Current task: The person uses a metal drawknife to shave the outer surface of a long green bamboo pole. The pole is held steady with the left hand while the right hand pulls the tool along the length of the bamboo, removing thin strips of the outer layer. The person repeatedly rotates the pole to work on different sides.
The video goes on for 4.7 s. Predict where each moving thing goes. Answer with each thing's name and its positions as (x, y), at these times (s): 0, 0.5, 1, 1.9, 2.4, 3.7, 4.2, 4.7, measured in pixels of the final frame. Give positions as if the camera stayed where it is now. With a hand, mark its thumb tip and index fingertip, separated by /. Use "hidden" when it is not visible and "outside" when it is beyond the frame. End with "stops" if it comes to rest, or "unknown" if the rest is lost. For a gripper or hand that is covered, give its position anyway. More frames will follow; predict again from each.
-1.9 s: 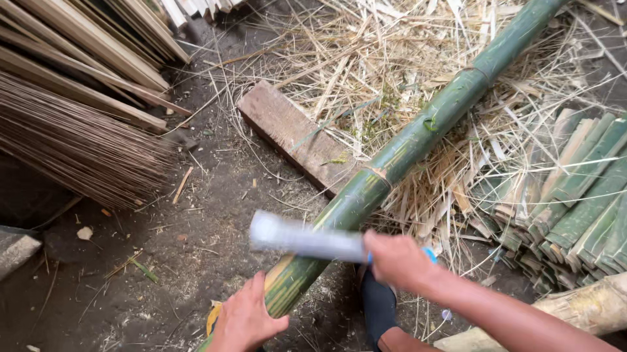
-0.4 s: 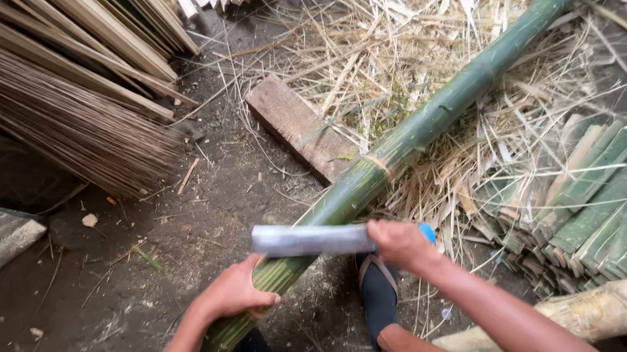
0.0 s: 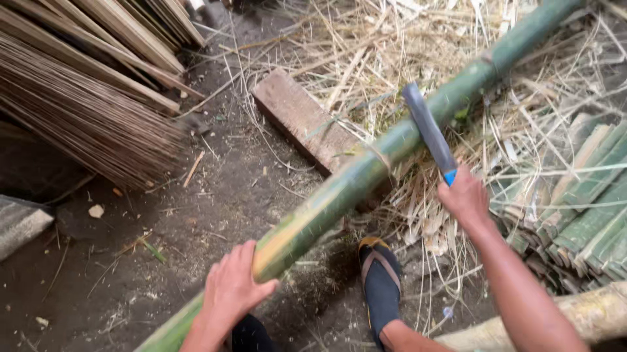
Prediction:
long green bamboo pole: (372, 164) (370, 177) (373, 176) (371, 177) (374, 176) (376, 186) (367, 187) (371, 182)
metal knife with blue handle: (436, 145) (364, 183) (376, 167) (352, 196) (346, 228) (442, 147) (368, 182) (358, 192)
left hand: (275, 282)/(253, 240) (280, 295)/(257, 257) (280, 295)/(260, 259) (276, 299)/(256, 265) (276, 298)/(257, 262) (270, 304)/(249, 253) (270, 296)/(251, 253) (270, 298)/(250, 253)
right hand: (445, 186)/(456, 180) (405, 212)/(406, 207) (401, 201)/(405, 206) (391, 222)/(394, 226) (388, 245)/(388, 236) (454, 185)/(462, 186) (392, 217)/(399, 220) (393, 217)/(398, 221)

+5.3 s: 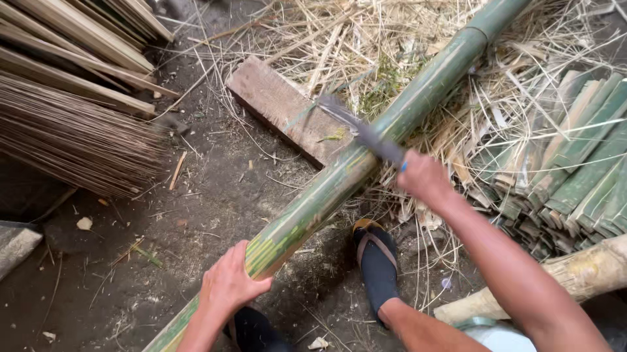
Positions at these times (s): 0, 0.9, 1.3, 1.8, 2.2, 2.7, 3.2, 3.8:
long green bamboo pole: (348, 168) (356, 160) (352, 160) (364, 157) (358, 171) (348, 164) (343, 160) (349, 153)
metal knife with blue handle: (374, 142) (377, 133) (372, 138) (449, 111) (387, 148) (380, 135) (374, 135) (322, 208)
left hand: (267, 280)/(243, 244) (266, 285)/(247, 250) (267, 282)/(248, 247) (263, 277)/(266, 267) (263, 279)/(233, 240) (261, 273)/(234, 249) (256, 272)/(234, 250) (255, 269)/(237, 244)
right hand: (406, 175)/(408, 173) (403, 170)/(407, 172) (398, 178)/(402, 175) (451, 149)/(462, 158) (405, 184)/(416, 185) (400, 168)/(405, 173) (394, 165)/(395, 169) (365, 222)/(364, 211)

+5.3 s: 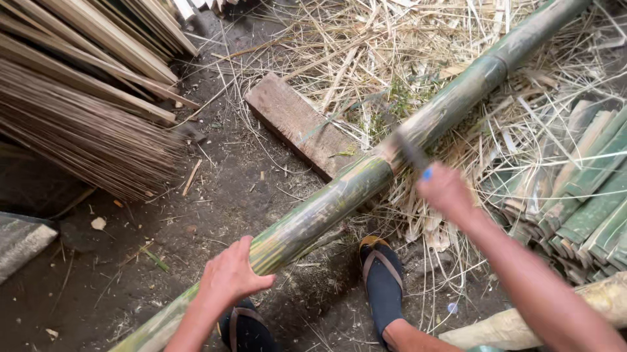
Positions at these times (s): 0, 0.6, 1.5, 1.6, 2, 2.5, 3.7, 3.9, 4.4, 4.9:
long green bamboo pole: (364, 176) (374, 155) (313, 183) (304, 194) (301, 202) (340, 168) (375, 137) (382, 133) (379, 146) (381, 144)
metal knife with blue handle: (409, 149) (445, 135) (430, 159) (422, 148) (390, 126) (366, 155) (440, 114) (511, 77) (389, 142) (359, 174)
left hand: (271, 279)/(249, 250) (300, 242)/(279, 204) (276, 248)/(257, 217) (246, 294)/(224, 253) (256, 275)/(232, 234) (258, 280)/(234, 233) (273, 269)/(251, 223) (283, 263)/(257, 218) (317, 242)/(292, 207) (315, 245)/(288, 203)
right hand: (426, 182)/(429, 188) (438, 172)/(444, 184) (421, 185)/(425, 189) (425, 182)/(435, 182) (409, 163)/(420, 161) (383, 178)/(388, 173) (476, 120)/(473, 126) (504, 113)/(528, 104) (405, 165)/(412, 171) (391, 195)/(398, 191)

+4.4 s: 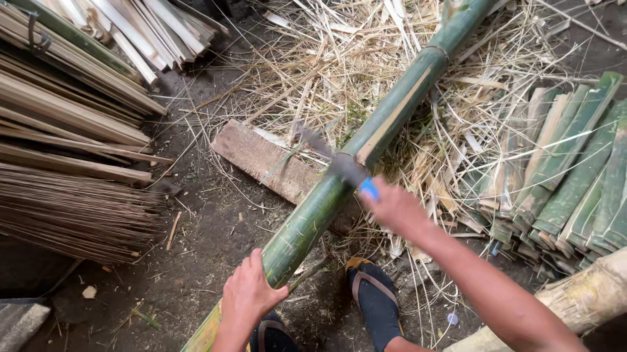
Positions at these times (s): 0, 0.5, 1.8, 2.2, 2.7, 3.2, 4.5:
long green bamboo pole: (338, 176) (340, 173) (329, 184) (330, 184) (330, 184) (319, 189) (324, 187)
metal knife with blue handle: (348, 170) (321, 209) (322, 200) (318, 229) (323, 225) (355, 150) (433, 120)
left hand: (286, 288)/(258, 254) (284, 291)/(254, 250) (279, 285)/(253, 247) (281, 280)/(256, 248) (280, 280)/(254, 245) (281, 281)/(254, 249) (260, 304)/(229, 255)
right hand: (366, 193)/(377, 195) (354, 227)/(365, 219) (356, 220)/(372, 213) (357, 241)/(369, 226) (364, 235)/(377, 223) (377, 176)/(394, 176) (438, 145)/(453, 157)

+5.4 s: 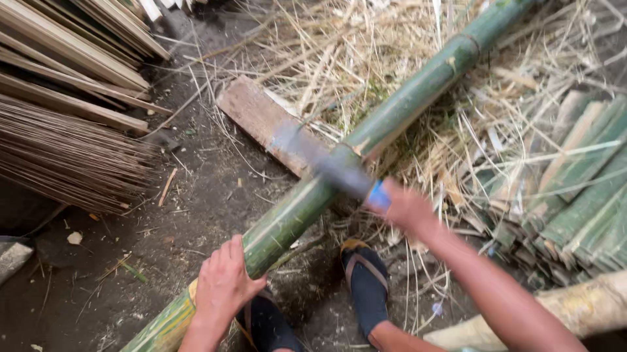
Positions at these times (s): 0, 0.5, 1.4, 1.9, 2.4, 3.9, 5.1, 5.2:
long green bamboo pole: (331, 174) (332, 177) (362, 164) (358, 168) (355, 169) (341, 173) (363, 168) (362, 169)
metal knife with blue handle: (343, 176) (386, 145) (311, 244) (320, 231) (315, 234) (323, 209) (385, 149) (341, 199)
left hand: (262, 281)/(237, 236) (265, 284)/(238, 241) (269, 281)/(241, 259) (267, 286)/(243, 258) (270, 280)/(245, 251) (257, 270)/(254, 254) (272, 283)/(243, 239) (271, 284)/(243, 239)
right hand: (367, 203)/(383, 192) (397, 170)/(408, 175) (357, 241)/(353, 236) (369, 251)/(362, 240) (366, 236)/(363, 226) (370, 212)/(363, 208) (409, 181)/(416, 182) (378, 222)/(382, 218)

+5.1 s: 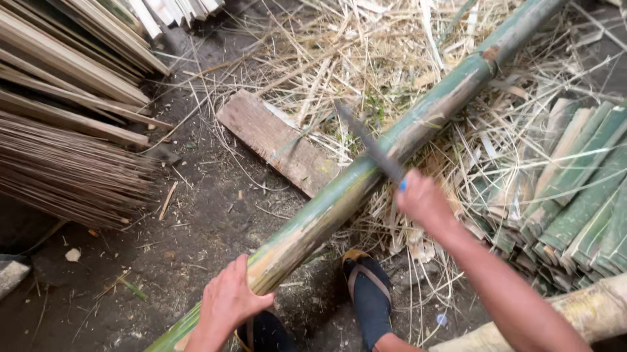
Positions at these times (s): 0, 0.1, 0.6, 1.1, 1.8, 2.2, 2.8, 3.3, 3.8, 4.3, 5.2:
long green bamboo pole: (359, 176) (358, 177) (350, 185) (349, 182) (331, 185) (356, 182) (368, 176) (366, 182) (359, 188) (355, 182) (363, 174)
metal knife with blue handle: (380, 156) (338, 207) (335, 204) (340, 202) (363, 159) (400, 143) (411, 147) (398, 155) (366, 180) (401, 140) (452, 114)
left hand: (271, 293)/(241, 249) (270, 294)/(241, 249) (261, 297)/(241, 264) (259, 296)/(240, 263) (255, 292)/(246, 266) (270, 291)/(242, 246) (276, 293)/(252, 250) (274, 294)/(248, 255) (276, 290)/(253, 254) stops
right hand: (405, 188)/(412, 188) (375, 229)/(379, 225) (376, 224)/(377, 218) (381, 227)/(381, 218) (395, 186)/(397, 177) (415, 182)/(423, 184) (425, 186)/(433, 187) (420, 191)/(426, 192) (397, 212)/(401, 213) (426, 174)/(434, 169) (454, 155)/(457, 159)

